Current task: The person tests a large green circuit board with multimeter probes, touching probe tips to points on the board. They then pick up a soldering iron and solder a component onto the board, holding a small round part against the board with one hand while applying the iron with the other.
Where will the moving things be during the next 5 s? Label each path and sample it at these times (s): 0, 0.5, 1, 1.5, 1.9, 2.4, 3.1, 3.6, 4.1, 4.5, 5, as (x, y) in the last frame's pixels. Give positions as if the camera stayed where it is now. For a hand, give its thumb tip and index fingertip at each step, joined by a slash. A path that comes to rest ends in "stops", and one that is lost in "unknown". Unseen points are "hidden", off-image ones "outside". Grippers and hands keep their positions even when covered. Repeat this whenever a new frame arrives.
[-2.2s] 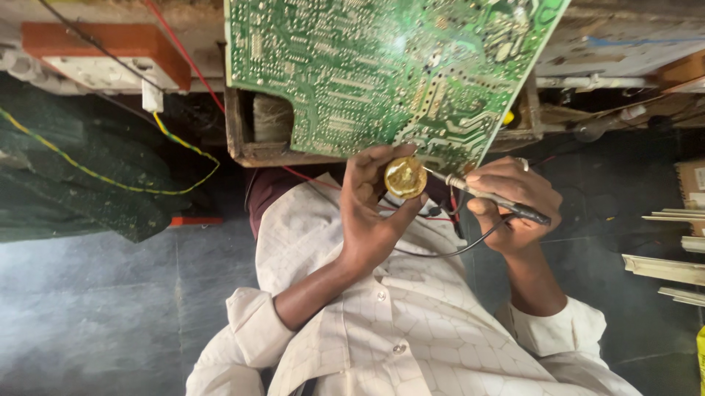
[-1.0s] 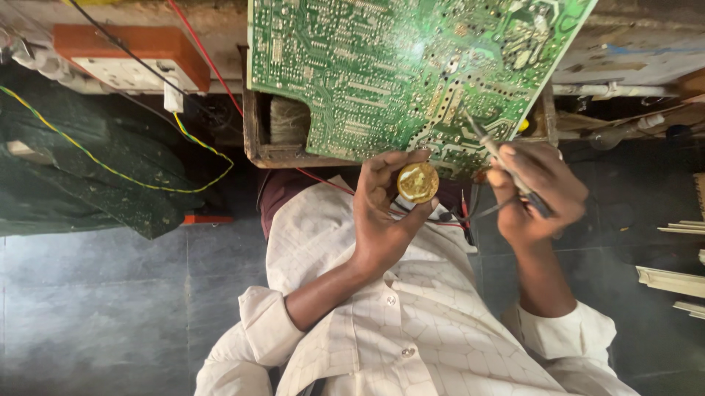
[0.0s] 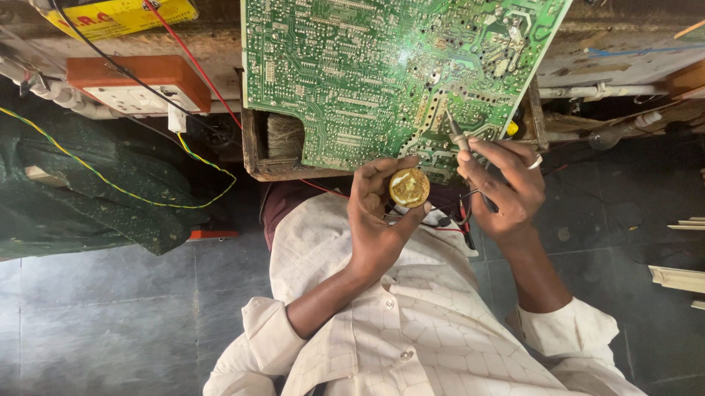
slim white and black soldering iron: (468, 156) (470, 156) (457, 168) (452, 169) (452, 168) (452, 156) (450, 157) (446, 169) (458, 163) (451, 170) (458, 163)
right hand: (465, 167)/(458, 153) (465, 166)/(460, 153) (459, 182)/(455, 169) (449, 178)/(444, 164) (443, 168)/(446, 153) (444, 159)/(444, 144) (440, 162)/(440, 146) (438, 173)/(438, 158) (448, 164)/(452, 149) (441, 173)/(443, 157) (448, 165)/(452, 149)

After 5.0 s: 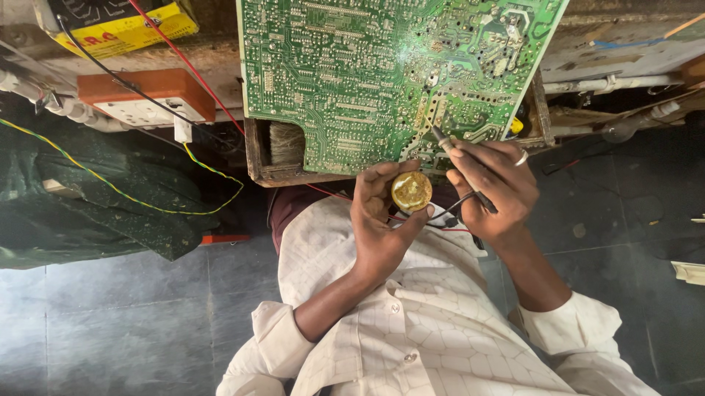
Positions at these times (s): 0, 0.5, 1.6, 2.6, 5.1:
small round tin of yellow flux: (411, 191) (411, 191) (412, 191) (437, 201) hidden
slim white and black soldering iron: (459, 163) (451, 158) (452, 157) (499, 214) hidden
left hand: (430, 210)/(396, 167) (430, 210)/(397, 167) (429, 210)/(396, 167) (439, 218)/(411, 180) (348, 255)/(340, 223)
right hand: (450, 165)/(453, 150) (444, 164)/(442, 151) (454, 171)/(444, 151) (466, 234)/(479, 202) (535, 136)/(567, 115)

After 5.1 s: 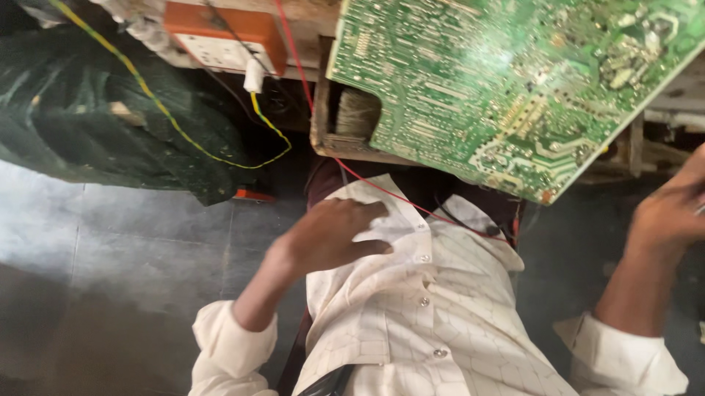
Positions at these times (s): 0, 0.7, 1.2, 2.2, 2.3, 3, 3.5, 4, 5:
large green circuit board: (496, 72) (487, 84) (558, 120) (539, 76) (536, 73) (495, 45) (496, 56) stops
slim white and black soldering iron: hidden (517, 184) (673, 269) (645, 199) (628, 188) (478, 191) (522, 229) (696, 222) hidden
small green solder spool: hidden hidden hidden hidden hidden (404, 198) (472, 221) (473, 195) (436, 172)
left hand: (390, 245)/(387, 210) (437, 198)/(440, 185) (440, 164)/(445, 152) (467, 166)/(481, 144) (423, 180)/(433, 158) (422, 206)/(404, 195) (473, 227)/(483, 209) (479, 212)/(483, 177) (446, 189)/(443, 158)
right hand: (619, 165)/(666, 151) (463, 184)/(491, 173) (565, 202)/(636, 183) (524, 197)/(621, 164) (516, 198)/(586, 168) (441, 195)/(457, 192) (488, 229)/(499, 224) (646, 217)/(667, 204) unknown

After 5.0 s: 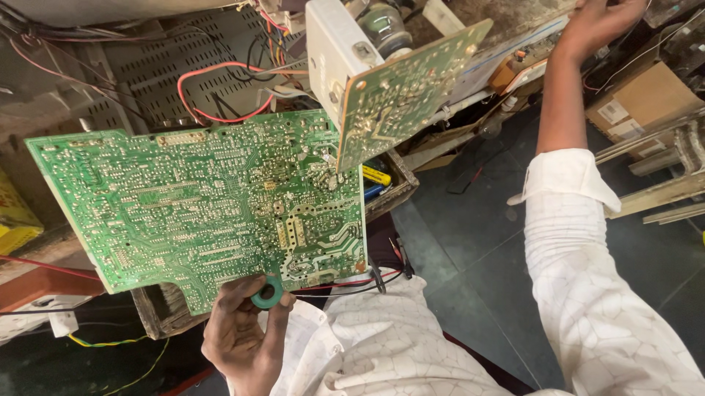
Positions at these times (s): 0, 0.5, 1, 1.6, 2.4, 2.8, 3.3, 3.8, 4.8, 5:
small green solder spool: (266, 291) (268, 291) (271, 292) (268, 295) (268, 283) (270, 280) (281, 263) stops
black-handled soldering iron: hidden hidden hidden (570, 71) hidden hidden (509, 107) (406, 195) (399, 208) (400, 208)
left hand: (285, 296)/(262, 278) (287, 297)/(265, 277) (289, 297)/(267, 278) (286, 300)/(265, 281) (281, 292)/(258, 274) (282, 288)/(261, 269) (289, 273)/(264, 259) stops

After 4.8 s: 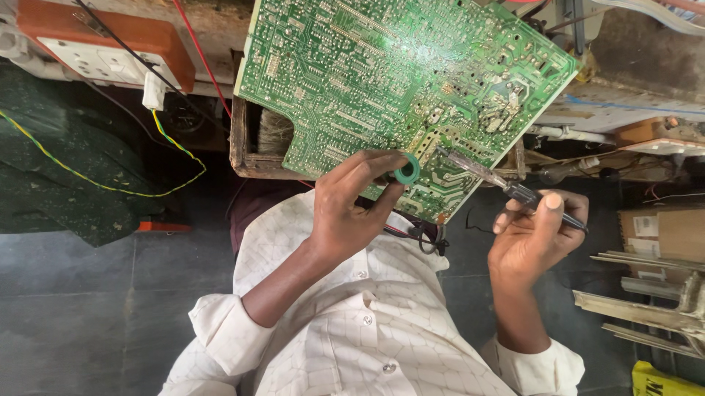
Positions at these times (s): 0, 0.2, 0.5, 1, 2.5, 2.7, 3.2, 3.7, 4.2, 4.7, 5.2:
small green solder spool: (407, 168) (405, 168) (408, 171) (409, 172) (412, 169) (413, 168) (410, 169) (383, 177) stops
left hand: (400, 184)/(401, 157) (400, 183)/(400, 157) (403, 185)/(404, 160) (403, 186)/(404, 162) (407, 182)/(406, 159) (407, 182)/(408, 158) (405, 184)/(404, 159) (379, 190)/(376, 166) stops
right hand: (556, 197)/(546, 203) (557, 198)/(546, 202) (560, 200)/(548, 200) (560, 203)/(551, 204) (562, 209)/(546, 209) stops

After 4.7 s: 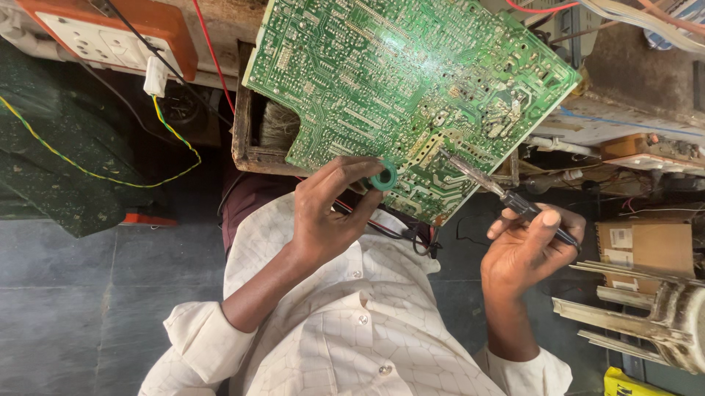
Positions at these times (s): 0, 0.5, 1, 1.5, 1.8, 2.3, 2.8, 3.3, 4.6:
small green solder spool: (383, 176) (384, 176) (384, 176) (382, 174) (388, 164) (395, 160) stops
black-handled soldering iron: (509, 198) (509, 199) (509, 199) (503, 197) (501, 191) (499, 190) (497, 191) (495, 191) (503, 194)
left hand: (379, 189)/(378, 165) (379, 191)/(379, 166) (381, 191)/(380, 164) (380, 188)/(378, 162) (386, 179)/(383, 154) stops
right hand: (554, 218)/(540, 216) (554, 216)/(541, 216) (555, 216)/(542, 216) (550, 216)/(540, 211) (546, 207)/(533, 206) (543, 205)/(530, 204) (538, 208)/(526, 205) (536, 209)/(527, 207) (543, 214)/(532, 210)

